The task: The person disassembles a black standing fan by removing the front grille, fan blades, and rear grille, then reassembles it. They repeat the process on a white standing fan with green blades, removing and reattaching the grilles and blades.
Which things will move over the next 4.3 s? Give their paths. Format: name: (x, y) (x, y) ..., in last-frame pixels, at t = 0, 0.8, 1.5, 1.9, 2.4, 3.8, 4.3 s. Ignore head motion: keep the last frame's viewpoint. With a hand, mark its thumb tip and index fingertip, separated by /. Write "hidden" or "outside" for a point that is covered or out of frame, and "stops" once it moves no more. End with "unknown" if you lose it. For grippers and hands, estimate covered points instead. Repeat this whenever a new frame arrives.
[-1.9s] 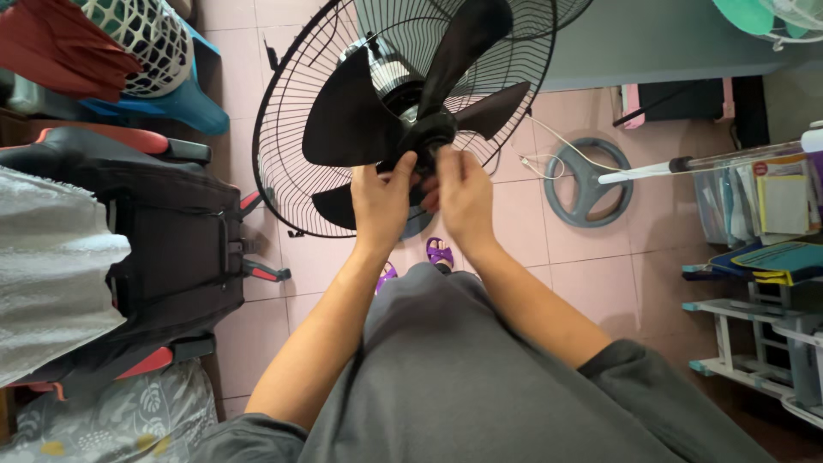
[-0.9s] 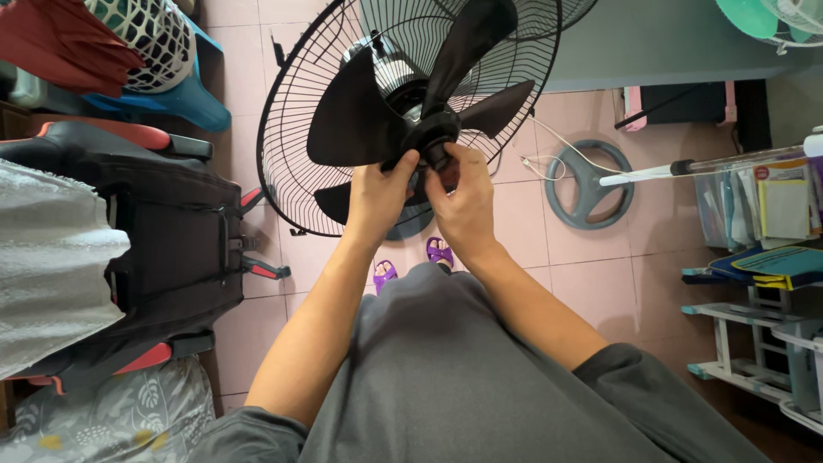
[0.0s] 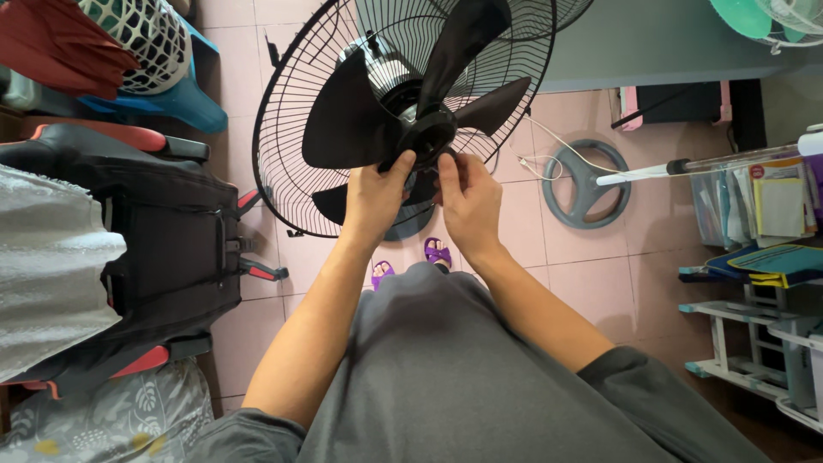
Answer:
black blade lock knob: (438, 157) (434, 152) (414, 157) (405, 164) (408, 165) (423, 149) (430, 143)
black fan blades: (426, 132) (424, 132) (409, 136) (398, 144) (397, 142) (409, 128) (417, 124)
left hand: (412, 154)/(409, 153) (394, 179)/(368, 179) (405, 159)/(427, 163) (396, 167)/(421, 169) (392, 168)/(426, 164) (408, 163)/(428, 158) (369, 145)/(381, 150)
right hand: (441, 158)/(444, 162) (427, 168)/(435, 140) (465, 133)/(457, 105) (452, 126)/(446, 118) (454, 140)/(446, 129) (419, 158)/(433, 128) (422, 161)/(427, 136)

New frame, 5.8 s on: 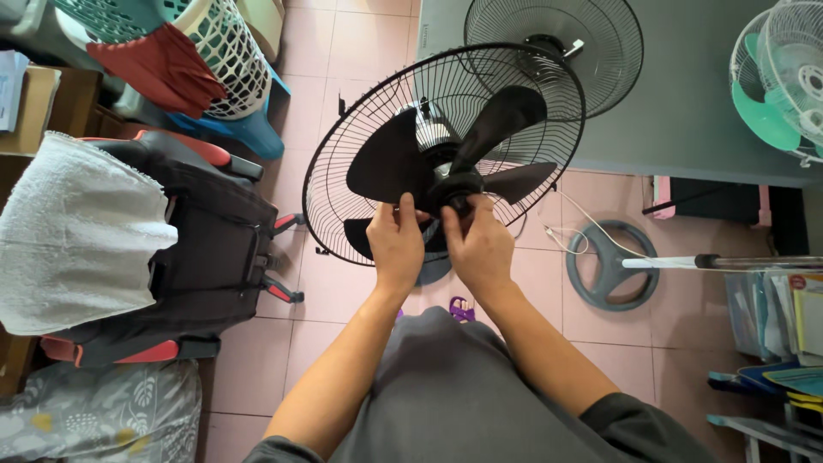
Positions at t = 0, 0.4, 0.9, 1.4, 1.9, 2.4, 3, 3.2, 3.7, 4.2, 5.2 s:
left hand: (409, 196)/(414, 201) (410, 198)/(414, 200) (409, 197)/(414, 207) (408, 196)/(413, 205) (410, 197)/(414, 204) (409, 198)/(415, 205) (420, 204)/(424, 205) stops

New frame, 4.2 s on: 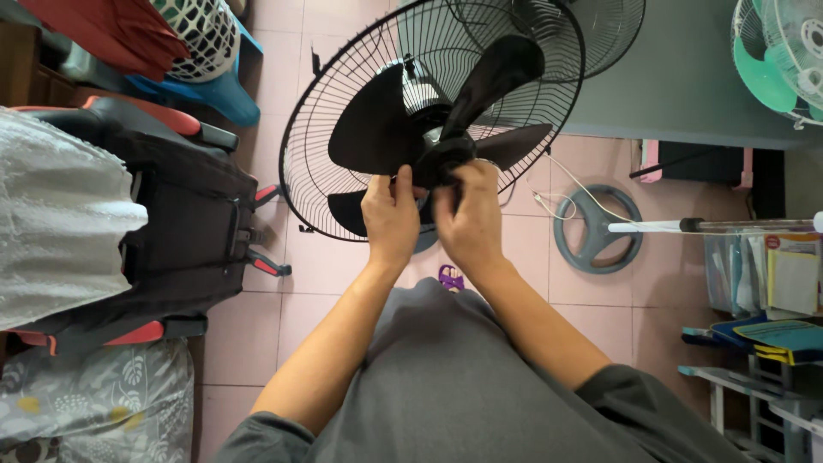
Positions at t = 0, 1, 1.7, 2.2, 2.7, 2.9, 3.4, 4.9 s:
right hand: (446, 185)/(454, 165) (444, 173)/(461, 159) (443, 171)/(463, 166) (442, 169)/(463, 166) (441, 172)/(462, 163) (437, 181)/(447, 159) (436, 176)/(451, 154) (452, 160)/(467, 167)

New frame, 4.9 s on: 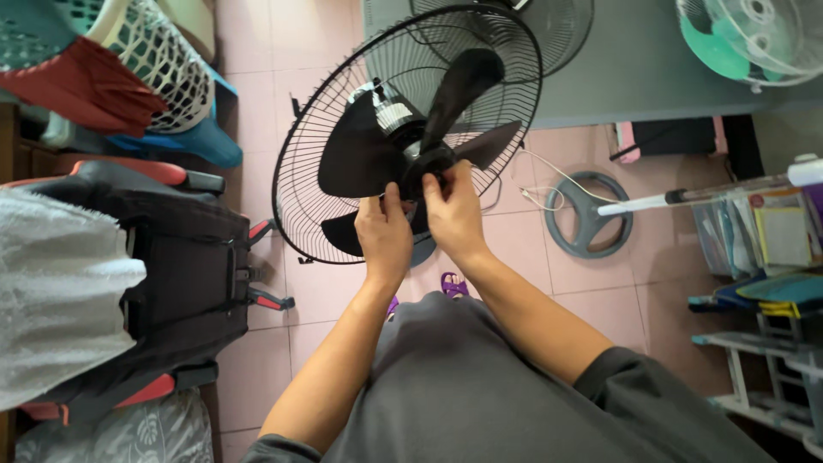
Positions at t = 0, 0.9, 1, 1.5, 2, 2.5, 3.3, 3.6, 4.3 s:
black blade lock knob: (440, 177) (415, 174) stops
black fan blades: (428, 162) (393, 162) stops
black front fan grille: (499, 18) (499, 18) (499, 18) (499, 18) (499, 18) (477, 5) (508, 14) (554, 20) (606, 197)
left hand: (393, 186)/(394, 185) (386, 239)/(373, 218) (426, 243)/(423, 229) (579, 170)/(571, 192) (535, 122)/(533, 121) (475, 102)/(474, 105) (513, 113)/(491, 112) (549, 147)/(525, 141) (517, 291)/(520, 284)
right hand: (426, 172)/(442, 176) (503, 204)/(496, 204) (525, 208)/(517, 212) (619, 168)/(611, 180) (571, 76)/(565, 88) (525, 66)/(522, 71) (578, 86)/(570, 84) (646, 69)/(624, 58) (740, 159)/(687, 172)

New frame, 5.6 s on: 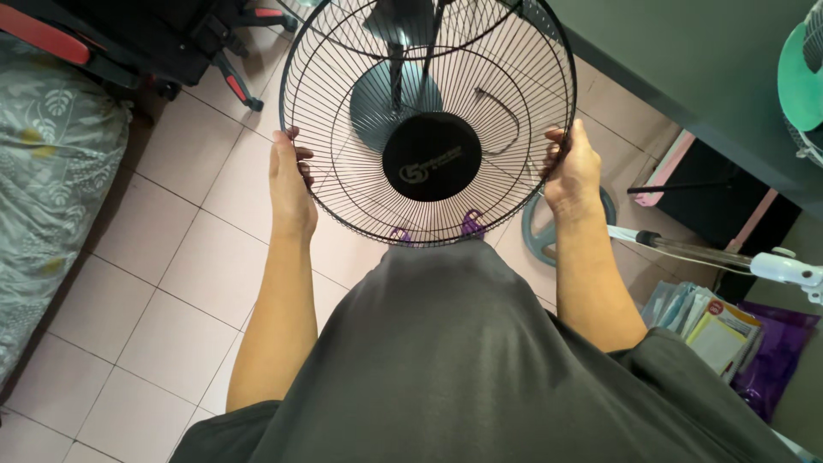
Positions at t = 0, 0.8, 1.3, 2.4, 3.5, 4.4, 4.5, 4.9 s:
black front fan grille: (431, 139) (396, 81) (394, 54) (390, 47) (394, 29) (408, 20) (417, 12) outside
left hand: (276, 137)/(300, 131) (215, 54)/(201, 20) (256, 26)/outside (246, 11)/outside (258, 6)/outside outside outside outside
right hand: (581, 121)/(553, 135) (561, 105)/(552, 103) (561, 85)/(548, 74) (565, 84)/(553, 71) (554, 86)/(544, 74) (583, 29)/outside outside outside

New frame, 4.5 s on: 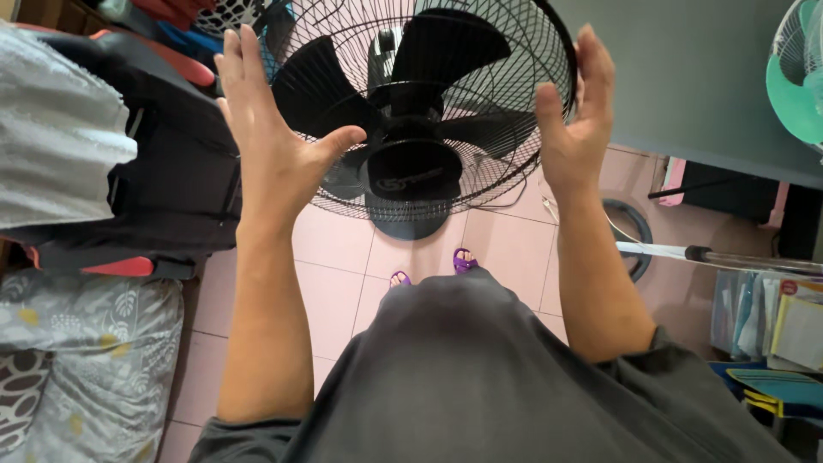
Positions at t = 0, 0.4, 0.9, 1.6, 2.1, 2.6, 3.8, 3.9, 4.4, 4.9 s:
black front fan grille: (413, 141) (415, 127) (418, 118) (402, 121) (401, 132) (373, 142) (377, 143) (380, 145) (382, 149) (379, 155)
left hand: (363, 139)/(243, 44) (373, 123)/(258, 11) (369, 126)/(267, 9) (371, 127)/(247, 37) (361, 137)/(240, 32) (364, 146)/(274, 29) (354, 129)/(276, 26) (351, 132)/(275, 30) stops
right hand: (540, 83)/(585, 36) (500, 77)/outside (496, 77)/outside (493, 41)/outside (297, 80)/outside (313, 89)/(333, 12) (374, 16)/(373, 10) (382, 20)/(375, 11) (375, 18)/(377, 17) (380, 22)/(380, 22)

